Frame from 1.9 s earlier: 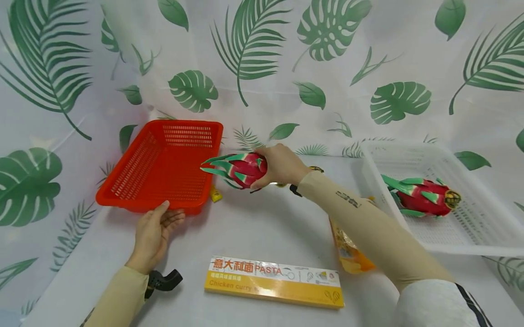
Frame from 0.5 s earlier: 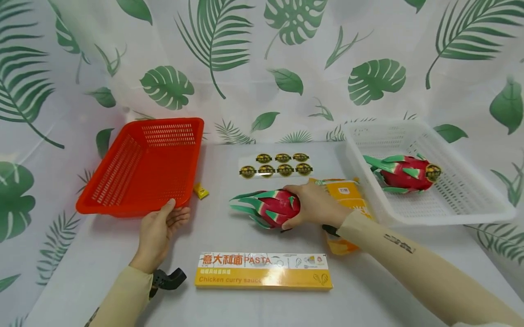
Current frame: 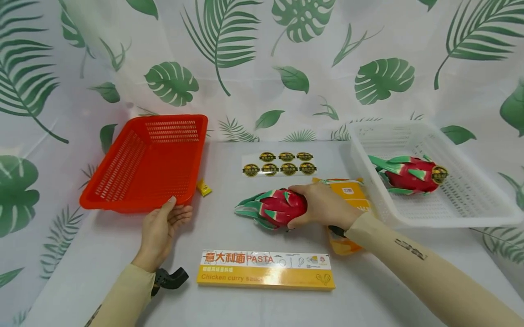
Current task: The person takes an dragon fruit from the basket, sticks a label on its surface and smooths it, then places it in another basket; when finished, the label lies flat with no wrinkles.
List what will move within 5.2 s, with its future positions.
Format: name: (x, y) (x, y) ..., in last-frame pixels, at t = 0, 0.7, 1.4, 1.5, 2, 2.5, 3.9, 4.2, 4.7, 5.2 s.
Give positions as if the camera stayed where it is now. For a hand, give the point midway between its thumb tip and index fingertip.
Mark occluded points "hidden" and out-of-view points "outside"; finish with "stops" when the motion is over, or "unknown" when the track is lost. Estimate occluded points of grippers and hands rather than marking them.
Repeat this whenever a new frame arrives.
sheet of gold stickers: (279, 163) (279, 163) (279, 163) (279, 163) (279, 163) (283, 163) (265, 166) stops
left hand: (190, 201) (195, 201) (241, 189) (247, 181) (256, 158) (259, 159) (263, 164) stops
right hand: (296, 207) (298, 201) (296, 197) (296, 197) (299, 196) (298, 191) (279, 154) stops

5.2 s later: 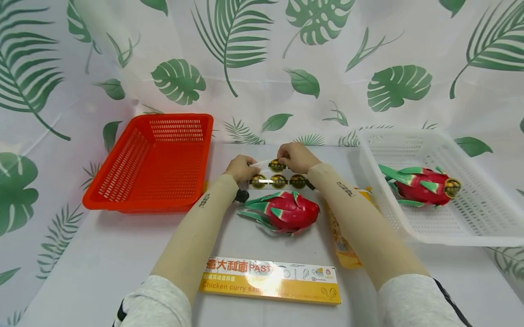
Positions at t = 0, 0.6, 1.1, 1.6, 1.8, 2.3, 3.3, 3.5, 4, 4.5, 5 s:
round gold and black label: (277, 165) (285, 164) (295, 171) (300, 180) (301, 183) (304, 188) (302, 211) stops
sheet of gold stickers: (272, 174) (275, 174) (282, 176) (289, 177) stops
left hand: (267, 168) (267, 167) (265, 166) (282, 163) (294, 174) (304, 187) (305, 209) (304, 212) stops
right hand: (288, 161) (297, 160) (307, 166) (312, 173) (313, 176) (315, 178) (318, 211) (318, 213) (320, 215) (322, 215) (324, 215)

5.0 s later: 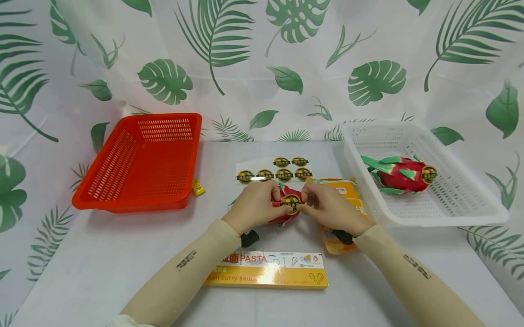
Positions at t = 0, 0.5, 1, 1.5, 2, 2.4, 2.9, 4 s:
right hand: (309, 205) (310, 204) (308, 199) (309, 205) (317, 198) (338, 197) (373, 208) (460, 222)

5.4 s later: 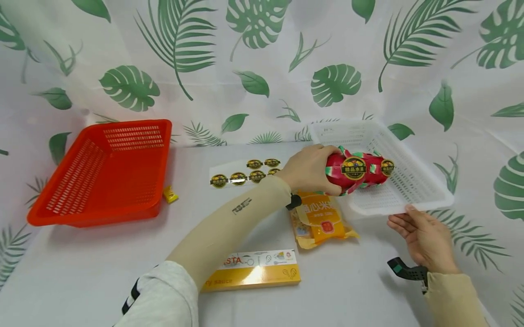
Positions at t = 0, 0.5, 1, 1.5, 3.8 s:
pink dragon fruit with green tips: (340, 170) (386, 177) (391, 183) (397, 185) hidden
round gold and black label: (354, 168) (403, 176) (412, 185) (418, 185) hidden
left hand: (349, 172) (393, 180) (402, 188) (410, 187) unknown

